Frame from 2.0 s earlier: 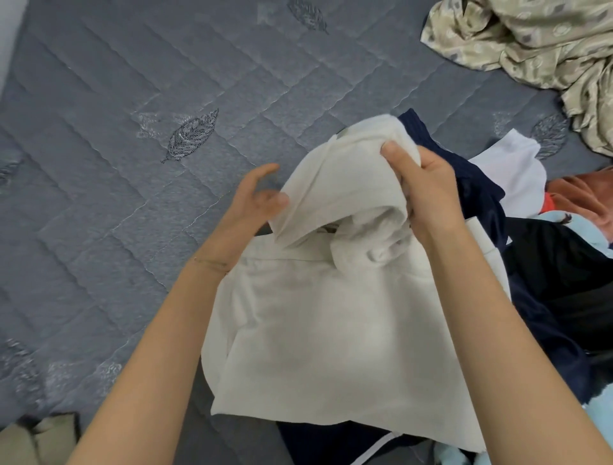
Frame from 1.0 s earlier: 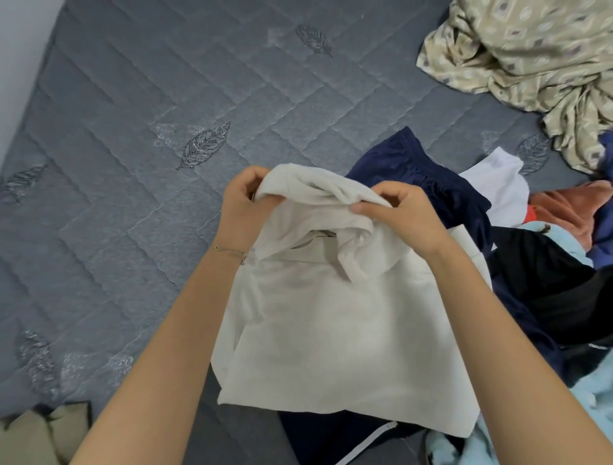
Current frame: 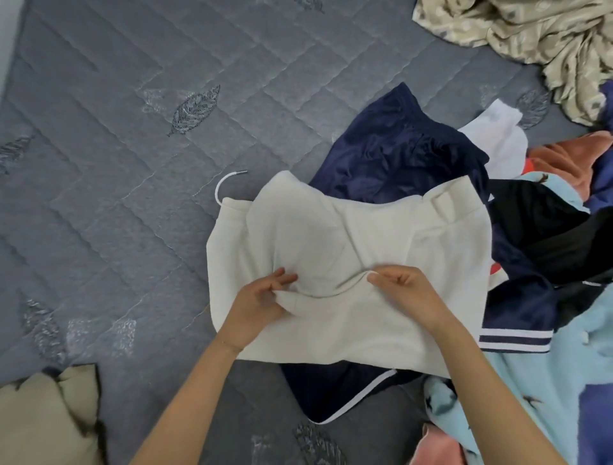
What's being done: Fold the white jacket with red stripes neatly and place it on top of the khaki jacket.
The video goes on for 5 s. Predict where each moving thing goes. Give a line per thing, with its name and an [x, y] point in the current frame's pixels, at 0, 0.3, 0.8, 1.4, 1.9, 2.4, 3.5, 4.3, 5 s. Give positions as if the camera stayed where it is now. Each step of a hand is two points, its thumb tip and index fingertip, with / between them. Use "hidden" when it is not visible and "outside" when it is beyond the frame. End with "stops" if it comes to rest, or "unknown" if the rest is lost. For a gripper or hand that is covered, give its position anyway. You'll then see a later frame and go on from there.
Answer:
white hooded jacket with red stripes: [350, 273] [347, 277] [347, 278] [345, 278] [343, 277] [328, 267] [256, 275] [273, 273] [260, 302]
left hand: [293, 306]/[290, 300] [294, 315]/[293, 307] [306, 287]/[308, 266] [343, 296]/[332, 261] [425, 368]/[433, 303] unknown
right hand: [366, 275]/[364, 286] [360, 282]/[355, 281] [368, 283]/[366, 274] [374, 282]/[376, 257] [446, 244]/[463, 230] [451, 220]/[459, 226] [249, 237]/[259, 206] [256, 239]/[257, 210] [283, 265]/[293, 253]

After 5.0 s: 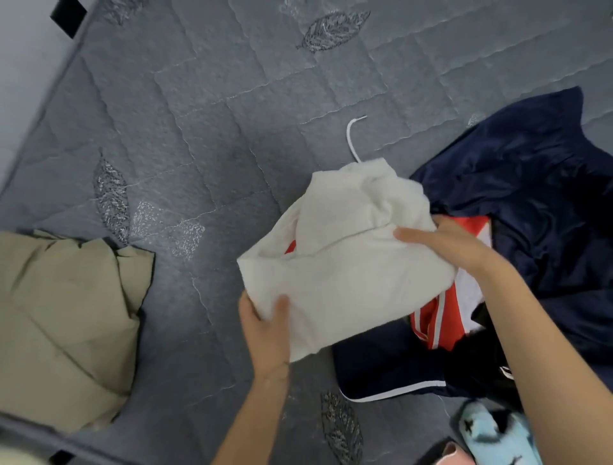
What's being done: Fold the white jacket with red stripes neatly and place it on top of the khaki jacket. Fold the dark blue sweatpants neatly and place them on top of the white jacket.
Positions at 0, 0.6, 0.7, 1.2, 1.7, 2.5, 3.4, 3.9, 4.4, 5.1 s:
white hooded jacket with red stripes: [347, 261] [306, 284] [305, 285] [308, 283] [310, 279] [316, 295] [84, 303] [97, 318] [112, 309] [64, 291]
left hand: [284, 296]/[262, 281] [214, 262]/[214, 261] [208, 261]/[211, 265] [200, 259]/[202, 251] [234, 273]/[204, 242] [229, 312]/[235, 298] outside outside outside [34, 334]/[26, 279]
right hand: [393, 233]/[400, 225] [352, 252]/[362, 244] [363, 241]/[362, 244] [387, 228]/[389, 229] [368, 291]/[405, 259] [364, 334]/[373, 297] outside/[67, 354] [32, 391]/[67, 349] [57, 361]/[110, 333] [91, 369]/[154, 308]

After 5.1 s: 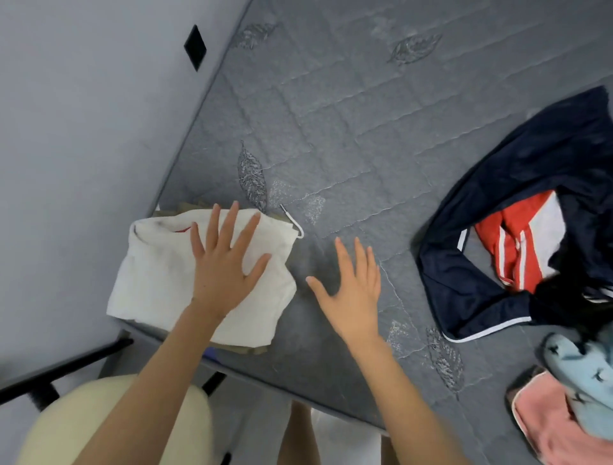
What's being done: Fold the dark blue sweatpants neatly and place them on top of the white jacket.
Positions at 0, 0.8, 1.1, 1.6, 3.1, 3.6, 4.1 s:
dark blue sweatpants with white stripes: [536, 168] [536, 168] [536, 168] [536, 168] [481, 230] [483, 227] [527, 237]
left hand: [267, 251]/[255, 216] [564, 287]/[538, 241] [578, 283]/[552, 239] [568, 270]/[553, 232] [553, 209]/[523, 187] [577, 171]/[543, 146] outside
right hand: [308, 274]/[339, 237] outside outside outside [607, 200]/outside outside outside

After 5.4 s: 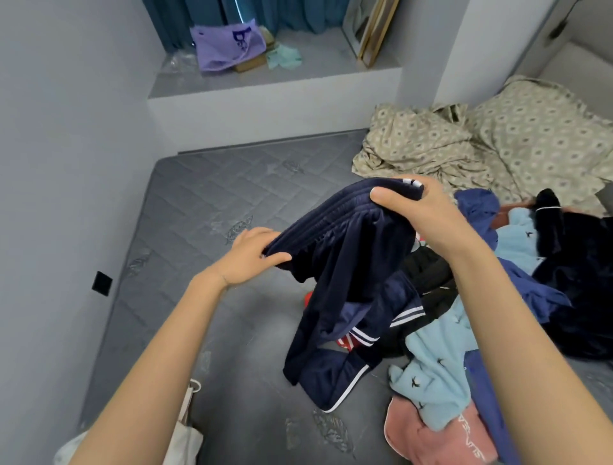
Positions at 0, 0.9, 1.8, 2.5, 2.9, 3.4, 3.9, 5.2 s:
dark blue sweatpants with white stripes: [345, 278] [298, 338] [276, 313] [233, 320] [149, 354] [269, 318] [369, 309] [389, 342]
left hand: [294, 256]/[289, 259] [295, 277]/[296, 255] [244, 246]/[261, 245] [202, 258]/[210, 245] [89, 269]/[105, 254] [245, 328]/[253, 329] [327, 289]/[324, 299] [393, 348]/[376, 358]
right hand: [368, 193]/[367, 195] [286, 233]/[291, 257] [269, 246]/[258, 244] [205, 253]/[212, 248] [92, 270]/[93, 265] [253, 241]/[256, 247] [422, 261]/[432, 266] [489, 330]/[498, 331]

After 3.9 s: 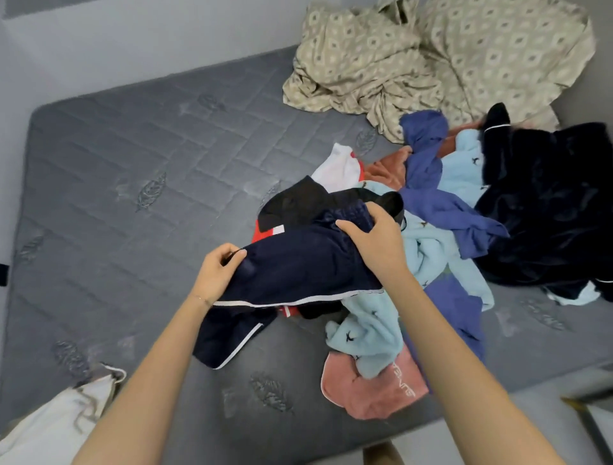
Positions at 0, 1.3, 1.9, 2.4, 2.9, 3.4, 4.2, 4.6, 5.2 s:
dark blue sweatpants with white stripes: [292, 273] [333, 297] [333, 303] [322, 283] [298, 280] [306, 281] [366, 279] [341, 285] [341, 285]
left hand: [244, 254]/[241, 266] [338, 302]/[325, 312] [374, 326]/[372, 326] [324, 303]/[338, 313] [256, 291]/[258, 295] [237, 238]/[229, 255] [358, 237]/[357, 236] [313, 262]/[309, 253] [240, 327]/[236, 309]
right hand: [338, 217]/[352, 222] [428, 280]/[437, 280] [419, 283]/[426, 291] [396, 230]/[396, 236] [344, 188]/[353, 205] [380, 220]/[397, 241] [453, 241]/[474, 237] [377, 252]/[384, 232] [281, 314]/[281, 287]

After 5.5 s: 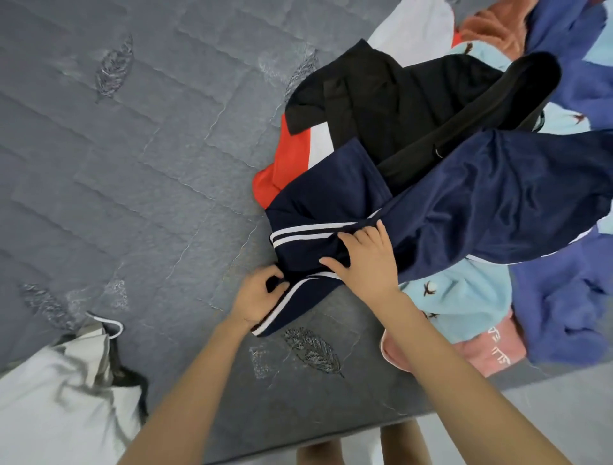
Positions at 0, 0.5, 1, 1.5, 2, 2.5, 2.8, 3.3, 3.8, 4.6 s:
dark blue sweatpants with white stripes: [417, 225] [416, 235] [435, 234] [412, 229] [352, 244] [348, 234] [353, 237] [385, 238] [381, 240] [349, 241]
left hand: [286, 284]/[283, 285] [277, 270]/[273, 256] [308, 270]/[303, 266] [216, 280]/[213, 282] [133, 267]/[134, 269] [153, 241]/[155, 247] [171, 240]/[156, 224] [302, 277]/[285, 231] [179, 282]/[183, 277] [150, 268]/[150, 274]
right hand: [324, 254]/[346, 239] [325, 249]/[327, 225] [345, 232]/[343, 230] [330, 203]/[335, 211] [322, 190]/[328, 196] [314, 181]/[319, 184] [316, 197]/[316, 182] [367, 216]/[377, 188] [366, 224]/[359, 199] [330, 200]/[333, 188]

